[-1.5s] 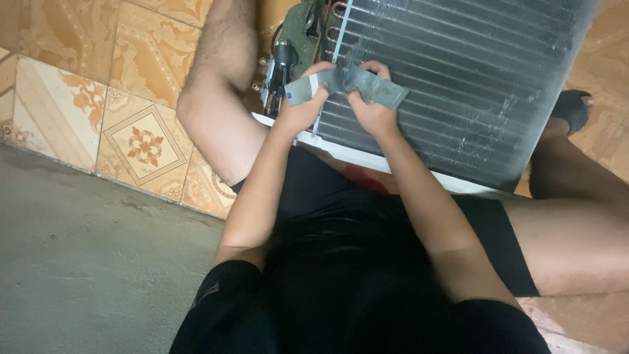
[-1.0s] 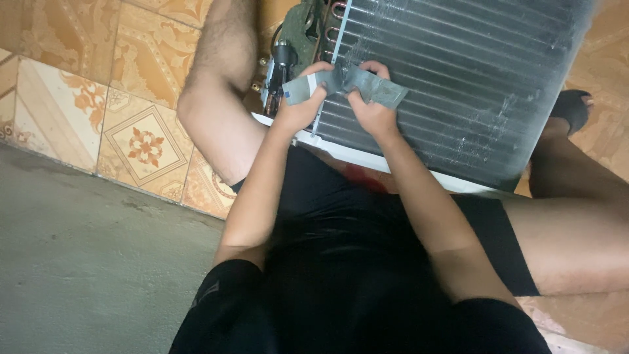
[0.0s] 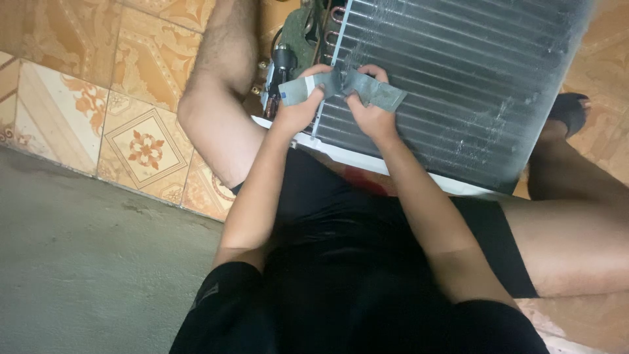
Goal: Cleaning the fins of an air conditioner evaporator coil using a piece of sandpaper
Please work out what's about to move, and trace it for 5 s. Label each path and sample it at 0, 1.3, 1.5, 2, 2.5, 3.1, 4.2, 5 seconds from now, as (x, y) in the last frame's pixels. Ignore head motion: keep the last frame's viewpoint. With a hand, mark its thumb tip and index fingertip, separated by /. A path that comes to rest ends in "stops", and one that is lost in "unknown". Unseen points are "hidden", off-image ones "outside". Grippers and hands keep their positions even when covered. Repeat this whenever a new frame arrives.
grey strip with white band: (308, 88) (311, 89) (299, 82) (310, 86) (311, 86) (316, 83) (318, 84) (322, 87)
left hand: (319, 90)/(329, 71) (325, 90)/(335, 75) (311, 84)/(319, 64) (320, 89)/(330, 70) (324, 84)/(332, 68) (330, 78)/(337, 59) (332, 75)/(340, 62) (335, 80)/(337, 62)
right hand: (351, 94)/(361, 72) (353, 96)/(361, 74) (361, 93)/(372, 73) (354, 93)/(365, 72) (356, 91)/(372, 69) (352, 87)/(371, 61) (353, 88)/(372, 62) (347, 86)/(369, 57)

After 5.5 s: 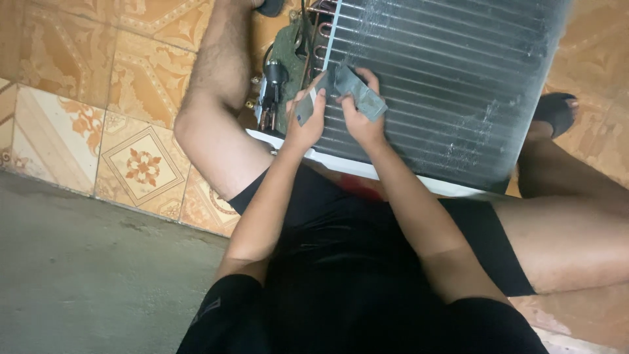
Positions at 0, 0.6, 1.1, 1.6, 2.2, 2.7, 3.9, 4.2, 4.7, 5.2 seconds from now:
left hand: (323, 93)/(325, 74) (329, 98)/(330, 79) (328, 95)/(330, 75) (321, 83)/(315, 76) (327, 90)/(321, 79) (317, 97)/(321, 81) (321, 98)/(328, 80) (322, 97)/(329, 82) (315, 98)/(311, 94) (316, 94)/(318, 78)
right hand: (347, 94)/(355, 69) (342, 98)/(351, 72) (347, 98)/(359, 69) (346, 99)/(359, 69) (339, 106)/(355, 71) (335, 112)/(349, 73) (336, 109)/(347, 80) (339, 109)/(346, 79) (344, 103)/(354, 76) (337, 103)/(350, 76)

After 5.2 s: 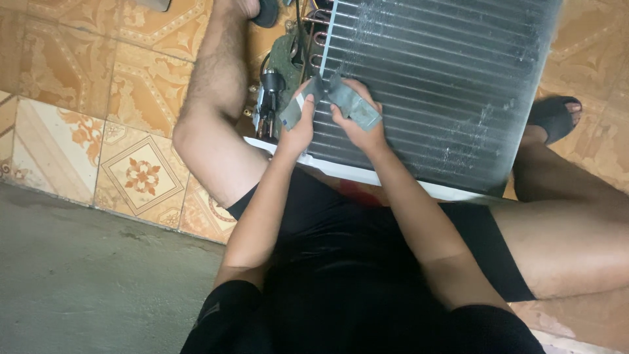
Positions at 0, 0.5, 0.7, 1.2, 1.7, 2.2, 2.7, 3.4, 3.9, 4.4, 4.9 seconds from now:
plain grey strip: (354, 103) (363, 100) (365, 100) (365, 101) (363, 101) (361, 101) (361, 101) (367, 101) (368, 102) (364, 102) (380, 95)
left hand: (311, 98)/(313, 83) (312, 96)/(310, 89) (310, 102)/(312, 91) (312, 105)/(316, 91) (316, 99)/(321, 86) (317, 98)/(322, 87) (320, 101)/(325, 87) (311, 93)/(292, 111) (319, 97)/(310, 97) (311, 101)/(312, 92) (323, 91)/(326, 78)
right hand: (332, 107)/(344, 80) (341, 102)/(346, 91) (341, 102)/(346, 89) (347, 104)/(357, 76) (346, 102)/(356, 77) (346, 103)/(355, 78) (346, 102)/(357, 72) (350, 103)/(349, 82) (351, 105)/(354, 84) (349, 102)/(351, 81) (363, 95)/(372, 74)

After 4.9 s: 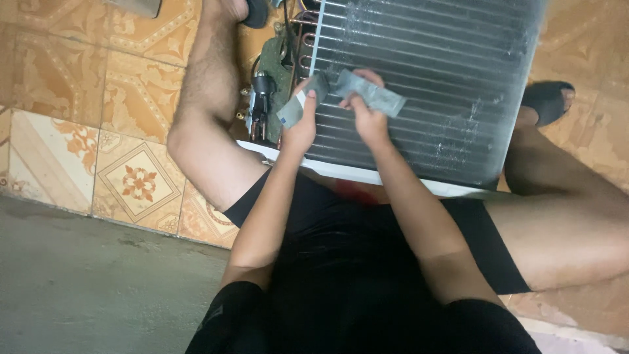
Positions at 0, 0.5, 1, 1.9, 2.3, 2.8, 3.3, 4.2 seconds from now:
grey strip with white band: (300, 101) (307, 104) (313, 108) (405, 155) (405, 151) (409, 160) (414, 166) (418, 167)
plain grey strip: (371, 93) (370, 95) (369, 98) (513, 166) (488, 156) (478, 152) (472, 164) (466, 166)
left hand: (313, 94)/(315, 81) (319, 97)/(320, 79) (325, 101)/(326, 86) (422, 152)/(436, 140) (424, 152)/(434, 144) (428, 174)/(427, 153) (427, 184)/(428, 154) (420, 182)/(436, 154)
right hand: (354, 95)/(361, 73) (351, 99)/(360, 75) (349, 101)/(362, 76) (498, 171)/(497, 154) (476, 161)/(479, 149) (483, 157)/(485, 142) (484, 180)/(495, 180) (482, 182)/(485, 176)

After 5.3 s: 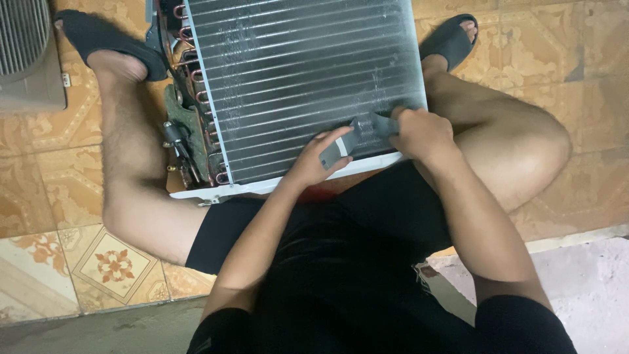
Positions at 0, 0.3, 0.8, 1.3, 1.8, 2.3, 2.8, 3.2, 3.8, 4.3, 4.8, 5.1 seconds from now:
grey strip with white band: (340, 148) (339, 147) (338, 144) (340, 145) (340, 141) (340, 141) (340, 140) (340, 140) (338, 141) (340, 142) (312, 126) (315, 131)
plain grey strip: (382, 125) (383, 124) (379, 124) (377, 125) (378, 122) (376, 124) (375, 124) (375, 120) (373, 123) (368, 126) (367, 110) (363, 135)
left hand: (348, 161)/(348, 130) (349, 161)/(348, 128) (349, 158)/(348, 125) (352, 160)/(350, 126) (352, 155)/(348, 121) (353, 153)/(349, 119) (354, 152)/(348, 120) (354, 150)/(348, 121) (353, 150)/(346, 121) (353, 152)/(350, 122) (328, 125)/(313, 101) (328, 138)/(326, 117)
right hand: (398, 137)/(398, 123) (399, 139)/(397, 120) (390, 139)/(392, 121) (384, 141)/(390, 121) (387, 139)/(393, 118) (385, 139)/(389, 118) (385, 138)/(387, 118) (385, 129)/(386, 117) (386, 130)/(386, 118) (381, 136)/(379, 123) (375, 122)/(373, 108) (386, 143)/(370, 125)

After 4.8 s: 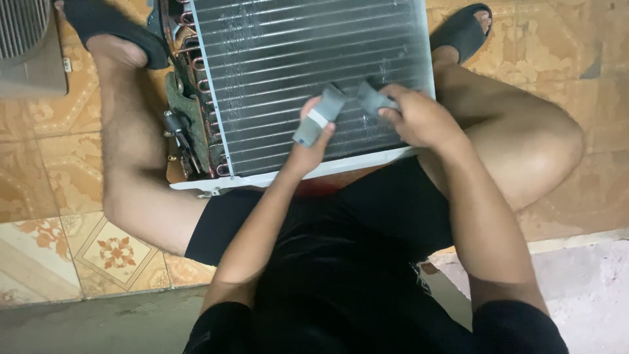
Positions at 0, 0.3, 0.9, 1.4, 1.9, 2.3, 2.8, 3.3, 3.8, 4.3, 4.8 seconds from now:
grey strip with white band: (318, 117) (321, 122) (313, 124) (311, 136) (316, 140) (316, 141) (315, 141) (316, 140) (305, 131) (320, 141) (319, 141)
plain grey strip: (376, 101) (371, 128) (361, 128) (355, 130) (355, 131) (355, 132) (354, 131) (353, 132) (358, 122) (359, 134) (357, 135)
left hand: (334, 117)/(320, 91) (335, 130)/(333, 108) (322, 124)/(328, 112) (326, 141)/(323, 127) (333, 149)/(327, 130) (336, 149)/(327, 130) (332, 149)/(326, 134) (333, 149)/(327, 133) (314, 132)/(314, 122) (332, 150)/(330, 134) (333, 148)/(330, 133)
right hand: (384, 113)/(382, 99) (395, 136)/(378, 116) (371, 134)/(373, 126) (363, 137)/(372, 124) (365, 135)/(371, 123) (366, 134)/(372, 125) (364, 135)/(371, 126) (362, 135)/(367, 127) (366, 124)/(375, 117) (368, 135)/(375, 131) (367, 138)/(372, 129)

